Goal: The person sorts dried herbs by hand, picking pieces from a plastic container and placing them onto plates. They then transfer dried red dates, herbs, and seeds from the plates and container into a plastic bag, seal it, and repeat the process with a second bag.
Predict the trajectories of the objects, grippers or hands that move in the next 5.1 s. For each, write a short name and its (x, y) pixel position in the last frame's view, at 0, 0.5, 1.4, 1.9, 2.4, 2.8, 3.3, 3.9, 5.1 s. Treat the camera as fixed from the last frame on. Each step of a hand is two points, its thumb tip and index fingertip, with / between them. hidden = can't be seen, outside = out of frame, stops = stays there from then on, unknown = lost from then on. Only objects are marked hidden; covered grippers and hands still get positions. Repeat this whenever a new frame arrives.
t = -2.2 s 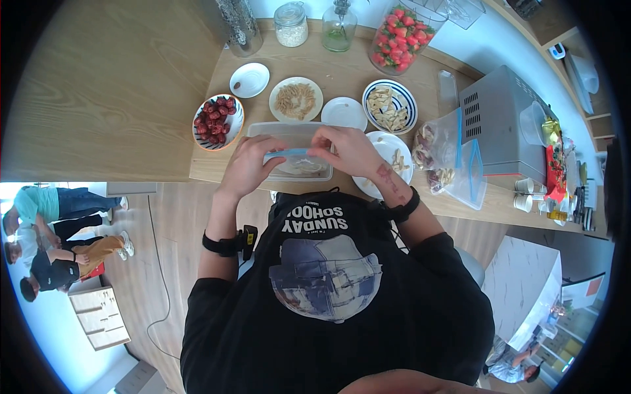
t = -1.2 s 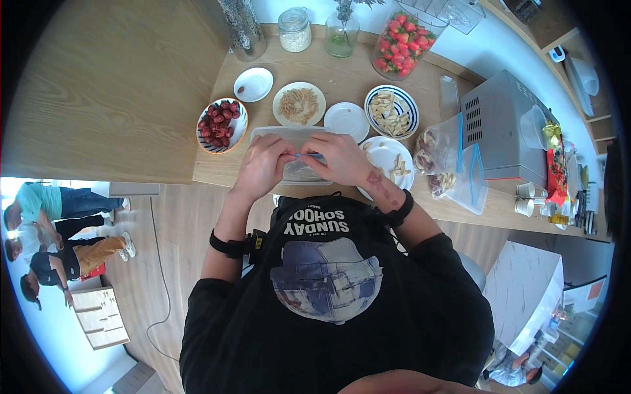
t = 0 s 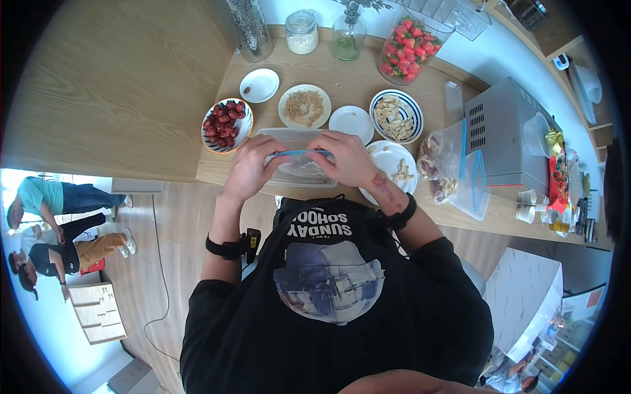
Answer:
left hand: (288, 158)/(284, 154) (290, 161)/(289, 157) (289, 157)/(286, 150) (291, 154)/(291, 151) (289, 153)/(288, 151) (285, 151)/(284, 150) (281, 144)/(279, 143) stops
right hand: (312, 158)/(315, 153) (305, 160)/(308, 155) (305, 162)/(310, 157) (304, 159)/(311, 156) (301, 160)/(309, 157) (297, 158)/(306, 156) stops

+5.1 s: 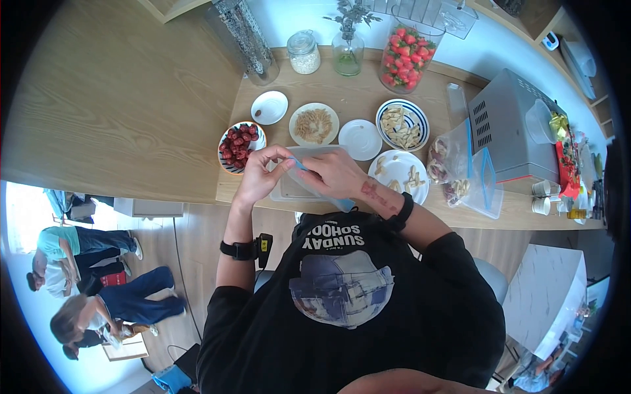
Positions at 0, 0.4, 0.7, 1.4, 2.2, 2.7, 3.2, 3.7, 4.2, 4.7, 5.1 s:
left hand: (294, 163)/(293, 162) (296, 162)/(296, 161) (289, 160)/(288, 159) (273, 155)/(272, 158) (266, 154)/(264, 157) (264, 160)/(262, 162) (264, 165)/(263, 166) (292, 175)/(290, 158) (308, 181)/(310, 174) (301, 182)/(301, 180) (299, 180)/(298, 175)
right hand: (303, 174)/(311, 172) (303, 171)/(308, 168) (301, 172)/(311, 172) (303, 178)/(320, 179) (317, 181)/(335, 185) (324, 182)/(341, 184) (327, 183)/(340, 183) (326, 185)/(331, 180) (321, 185)/(325, 179) (313, 187)/(317, 181) (313, 182)/(316, 178)

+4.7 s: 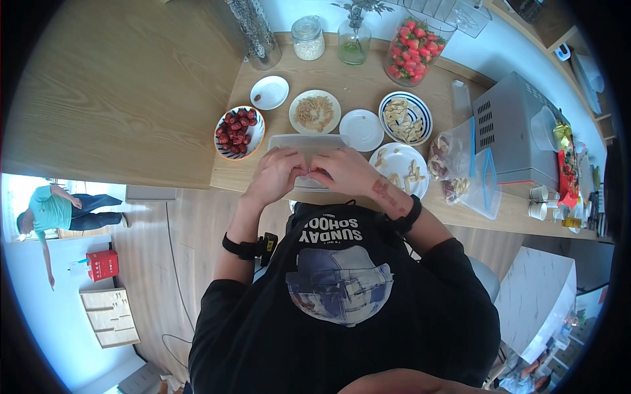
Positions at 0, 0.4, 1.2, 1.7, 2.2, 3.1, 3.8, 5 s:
clear zip bag with blue seal, holding dried herbs: (307, 180) (306, 175) (300, 172) (298, 165) (299, 163) (465, 109) (449, 107) (449, 107)
left hand: (300, 171)/(300, 169) (299, 168)/(298, 164) (293, 162)/(292, 158) (268, 156)/(268, 154) (266, 156)/(266, 153) (261, 141)/(262, 133) (257, 175)/(256, 178) (269, 166)/(264, 169)
right hand: (313, 177)/(317, 170) (313, 171)/(316, 167) (310, 168)/(315, 164) (327, 160)/(331, 151) (320, 176)/(319, 148) (468, 127)/(461, 128) (428, 171)/(426, 173) (429, 188)/(428, 193)

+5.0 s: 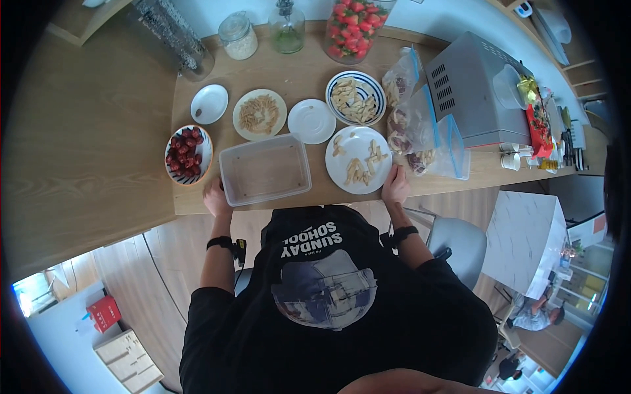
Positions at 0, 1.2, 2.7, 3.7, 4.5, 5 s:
clear zip bag with blue seal, for red dates and herbs: (410, 123) (410, 123) (421, 123) (267, 218) (254, 234) (265, 234)
left hand: (226, 180)/(223, 185) (235, 185)/(231, 187) (217, 187)/(216, 198) (264, 186)/(263, 192) (249, 202)/(252, 211) (259, 206)/(259, 215)
right hand: (394, 166)/(394, 170) (367, 228)/(365, 231) (430, 124)/(446, 121) (278, 209)/(283, 198) (243, 230)/(262, 219) (258, 230)/(272, 227)

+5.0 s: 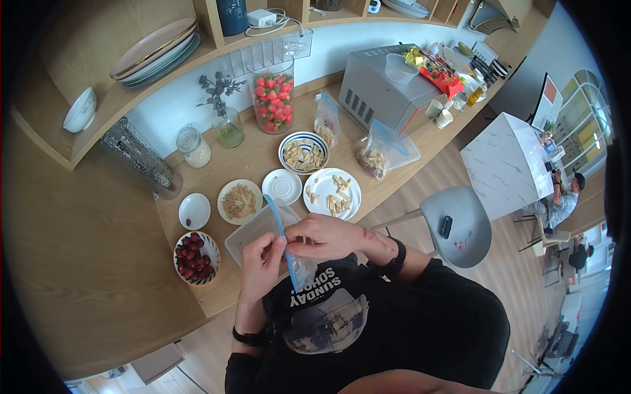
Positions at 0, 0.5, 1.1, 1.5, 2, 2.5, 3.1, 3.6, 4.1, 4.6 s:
clear zip bag with blue seal, for red dates and herbs: (296, 260) (307, 259) (296, 259) (294, 254) (297, 256) (265, 232) (264, 232) (286, 229) (285, 221) (290, 227)
left hand: (282, 237)/(284, 249) (294, 236)/(296, 247) (289, 249)/(285, 243) (278, 239)/(278, 243) (277, 243)/(274, 250) (224, 240)/(221, 254) (298, 254)/(285, 249) (289, 247)/(299, 223) (282, 238)/(289, 219) (271, 233)/(274, 228)
right hand: (290, 251)/(298, 248) (297, 240)/(305, 246) (270, 236)/(282, 247) (274, 229)/(286, 243) (278, 232)/(286, 246) (286, 209)/(297, 224) (286, 227)/(296, 239) (315, 213)/(305, 222) (316, 214)/(307, 217) (319, 207)/(315, 208)

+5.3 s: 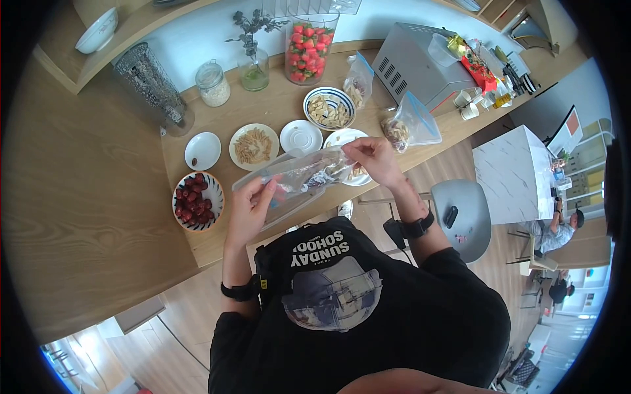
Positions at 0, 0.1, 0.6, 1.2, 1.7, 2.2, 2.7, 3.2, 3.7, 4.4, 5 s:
clear zip bag with blue seal, for red dates and herbs: (308, 176) (307, 175) (298, 181) (309, 178) (297, 181) (289, 182) (288, 166) (299, 148) (308, 186) (339, 148) (399, 79)
left hand: (275, 185)/(280, 179) (273, 188)/(277, 180) (263, 201)/(252, 186) (299, 178)/(296, 176) (283, 174)/(281, 172) (262, 179)/(262, 178) (263, 193)/(255, 174) (266, 186)/(263, 178) (293, 185)/(292, 172) (272, 169)/(268, 160) (252, 195)/(249, 189)
right hand: (347, 150)/(344, 150) (347, 151)/(345, 150) (326, 160)/(328, 158) (323, 170)/(319, 160) (323, 194)/(320, 177) (322, 170)/(322, 170) (331, 146)/(328, 147) (330, 163)/(346, 117) (318, 181)/(318, 166) (374, 145)/(373, 142) (404, 95)/(408, 92)

